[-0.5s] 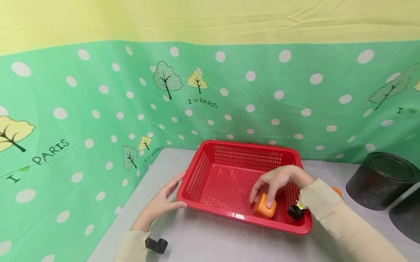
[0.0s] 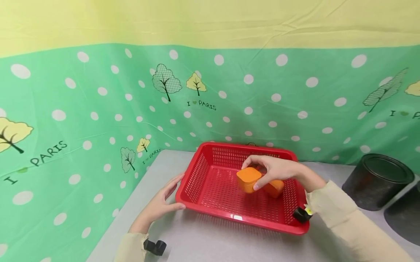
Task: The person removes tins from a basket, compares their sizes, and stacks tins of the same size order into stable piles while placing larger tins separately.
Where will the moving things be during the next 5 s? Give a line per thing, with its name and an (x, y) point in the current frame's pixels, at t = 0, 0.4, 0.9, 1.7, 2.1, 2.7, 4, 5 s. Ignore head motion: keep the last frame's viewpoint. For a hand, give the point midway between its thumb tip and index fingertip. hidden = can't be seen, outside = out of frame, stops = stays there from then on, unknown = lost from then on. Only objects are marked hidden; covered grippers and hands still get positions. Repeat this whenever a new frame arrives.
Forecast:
medium orange square tin: (249, 180) (269, 170) (311, 169) (333, 187) stops
right hand: (247, 181) (268, 171) (311, 170) (332, 188) (331, 190) (330, 189) (326, 168) (251, 149)

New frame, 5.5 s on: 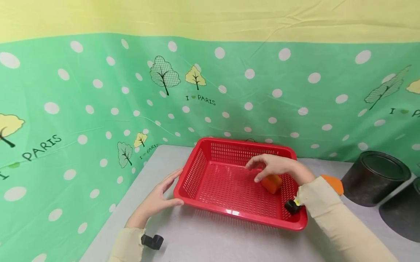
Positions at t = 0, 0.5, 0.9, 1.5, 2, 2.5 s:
small orange square tin: (272, 183) (273, 183) (266, 183) (252, 162) (301, 154) hidden
right hand: (249, 176) (263, 185) (260, 183) (252, 161) (302, 153) unknown

